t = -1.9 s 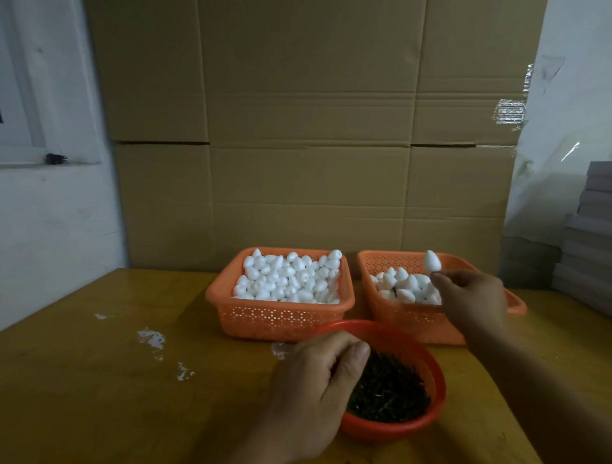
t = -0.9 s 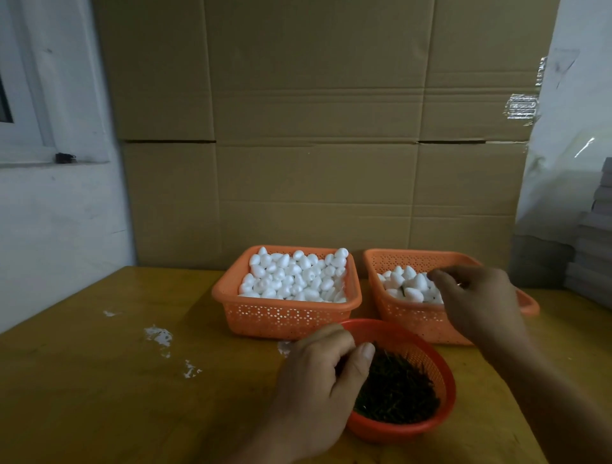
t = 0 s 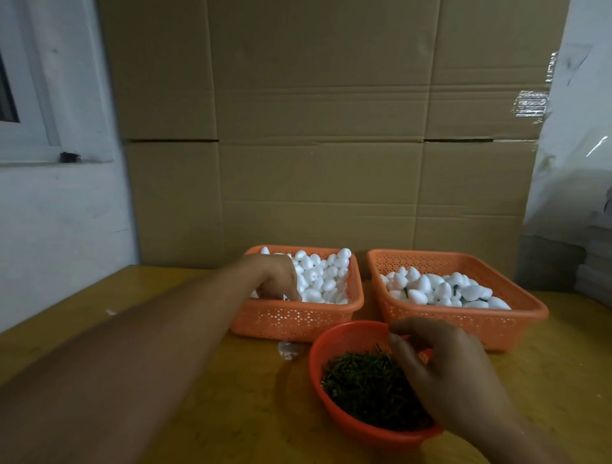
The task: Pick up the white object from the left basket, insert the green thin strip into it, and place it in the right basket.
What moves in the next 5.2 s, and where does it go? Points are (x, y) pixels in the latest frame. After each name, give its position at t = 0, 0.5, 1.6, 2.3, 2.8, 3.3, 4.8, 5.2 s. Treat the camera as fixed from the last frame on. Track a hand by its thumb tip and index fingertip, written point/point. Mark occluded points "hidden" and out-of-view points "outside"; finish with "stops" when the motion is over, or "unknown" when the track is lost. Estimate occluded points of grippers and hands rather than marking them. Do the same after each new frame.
white foam bud: hidden hidden (316, 277) (361, 316) (373, 342) (354, 321) (340, 325) (342, 328)
left hand: (302, 297)/(293, 296) (305, 306)/(305, 295) (316, 281)/(321, 273) (364, 312)/(379, 298) (386, 359)/(388, 327) (351, 318)/(365, 298) (339, 300)/(351, 330) (341, 300)/(354, 328)
right hand: (387, 335)/(380, 328) (380, 339)/(376, 330) (375, 346)/(369, 335) (368, 376)/(373, 380) (371, 387)/(368, 370) (362, 380)/(379, 388) (363, 339)/(356, 338) (363, 343)/(352, 331)

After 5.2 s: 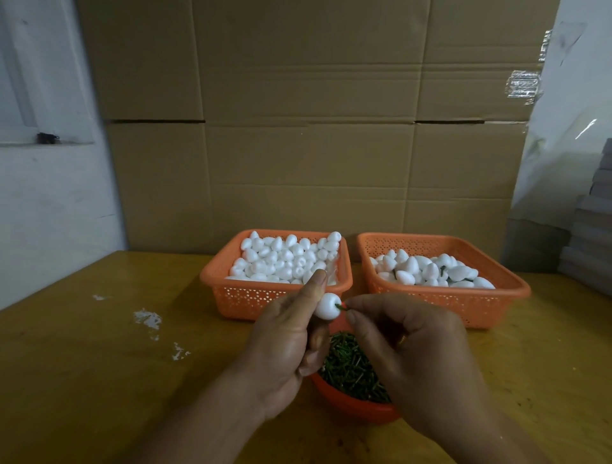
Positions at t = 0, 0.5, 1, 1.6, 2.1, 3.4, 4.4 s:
white foam bud: (328, 306) (332, 311) (344, 301) (339, 298) (345, 291) (432, 254) (433, 254)
left hand: (327, 279)/(340, 307) (333, 281)/(343, 315) (353, 298)/(352, 304) (345, 299)/(352, 305) (362, 310)/(364, 288) (360, 335)/(353, 347) (304, 260)/(307, 267)
right hand: (348, 320)/(338, 308) (345, 325)/(341, 317) (352, 320)/(348, 321) (344, 319)/(340, 323) (351, 308)/(347, 320) (451, 257)/(452, 279) (366, 323)/(355, 303)

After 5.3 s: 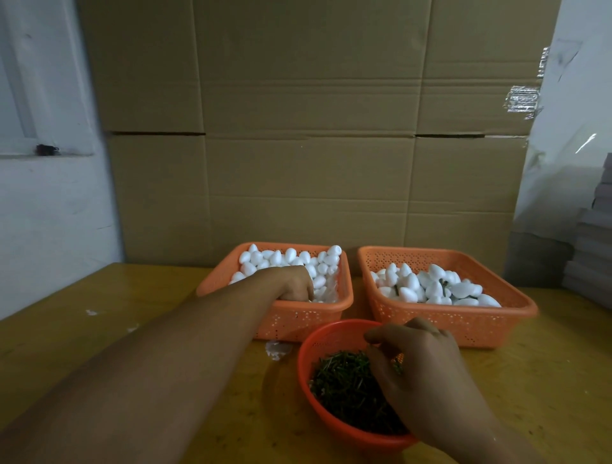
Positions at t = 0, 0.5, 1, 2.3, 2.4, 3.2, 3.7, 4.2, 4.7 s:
white foam bud: hidden (317, 276) (338, 301) (346, 320) (336, 310) (328, 319) (330, 323) (337, 332) (342, 325)
left hand: (311, 308)/(314, 300) (314, 279)/(326, 273) (339, 306)/(349, 297) (357, 330)/(362, 308) (345, 320)/(354, 303) (328, 305)/(343, 315) (333, 303)/(337, 322) (345, 319)/(340, 328) (340, 316)/(351, 327)
right hand: (363, 346)/(355, 326) (363, 352)/(352, 331) (359, 371)/(352, 337) (358, 372)/(364, 375) (357, 368)/(364, 372) (353, 349)/(365, 354) (363, 342)/(353, 329) (350, 339)/(346, 335) (351, 338)/(351, 344)

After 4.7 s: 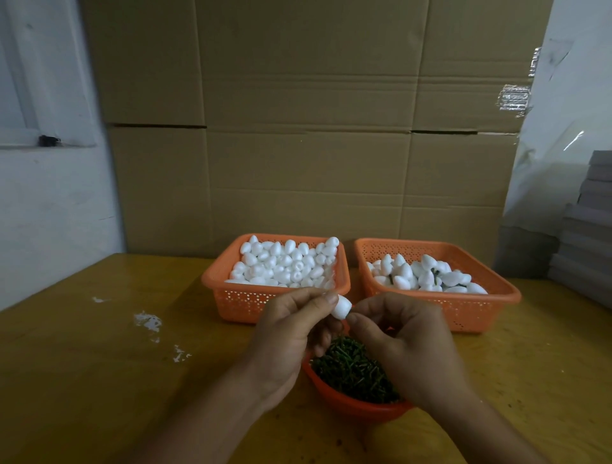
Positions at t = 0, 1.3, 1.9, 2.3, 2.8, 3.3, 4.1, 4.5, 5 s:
white foam bud: (340, 306) (335, 298) (355, 281) (443, 252) (443, 262) stops
left hand: (339, 297)/(349, 308) (346, 296)/(344, 320) (328, 286)/(342, 313) (350, 307)/(355, 313) (355, 311)/(358, 317) (345, 307)/(318, 350) (310, 282)/(304, 278) (312, 286)/(306, 278) (312, 289)/(304, 282)
right hand: (349, 318)/(348, 323) (335, 320)/(332, 328) (359, 300)/(354, 306) (450, 264)/(442, 267) (446, 266)/(453, 281) (449, 258)/(432, 245) (376, 326)/(362, 309) stops

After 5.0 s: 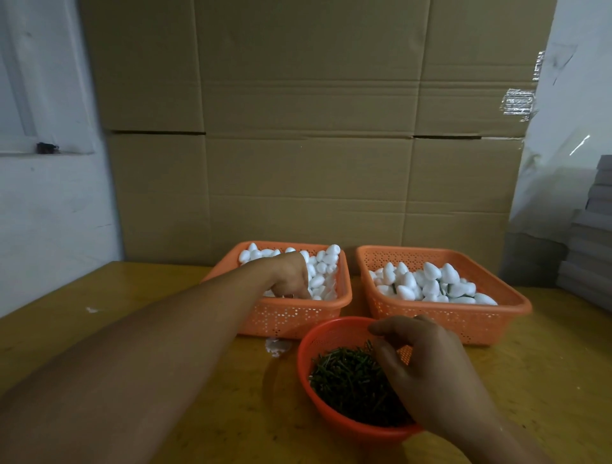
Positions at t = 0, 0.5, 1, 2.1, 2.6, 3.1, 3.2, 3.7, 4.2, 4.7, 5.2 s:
white foam bud: hidden (318, 263) (339, 295) (326, 312) (322, 315) (321, 320) (320, 320) (324, 331) (326, 334) (329, 340) (332, 328)
thin green stem: hidden hidden hidden hidden (357, 334) (342, 322) (340, 322) (337, 331) (338, 334) (341, 338) (344, 332)
left hand: (312, 299)/(304, 291) (326, 268)/(327, 262) (346, 302)/(355, 279) (329, 308)/(337, 310) (318, 305)/(337, 292) (321, 300)/(329, 319) (322, 299)/(328, 320) (328, 304)/(332, 337) (328, 302)/(330, 341) (335, 312)/(335, 344) (338, 308)/(341, 329)
right hand: (376, 341)/(364, 323) (375, 342)/(362, 327) (374, 344)/(363, 327) (356, 366)/(358, 374) (363, 332)/(359, 328) (352, 329)/(353, 332) (357, 332)/(350, 334) (344, 341)/(340, 331) (344, 347)/(340, 336) (345, 345)/(342, 344) (344, 339)/(339, 338)

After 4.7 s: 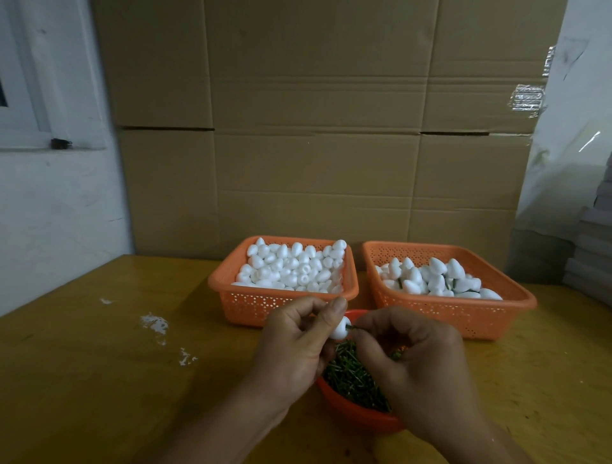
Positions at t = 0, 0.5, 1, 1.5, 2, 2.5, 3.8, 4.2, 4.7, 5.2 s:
white foam bud: (339, 328) (343, 317) (342, 304) (342, 307) (383, 277) hidden (436, 284) stops
left hand: (345, 302)/(344, 333) (347, 299)/(350, 319) (350, 306)/(353, 313) (352, 307)/(353, 329) (357, 316)/(358, 291) (363, 328)/(365, 315) (345, 295)/(326, 336) (301, 261)/(311, 258) (325, 288)/(319, 280) (320, 259)/(328, 261)
right hand: (353, 334)/(351, 333) (352, 329)/(348, 328) (346, 327)/(339, 330) (344, 328)/(342, 330) (386, 291)/(383, 295) (433, 264)/(436, 276) (397, 328)/(384, 310) (396, 330)/(384, 315) (390, 330)/(380, 316) (387, 330)/(376, 318)

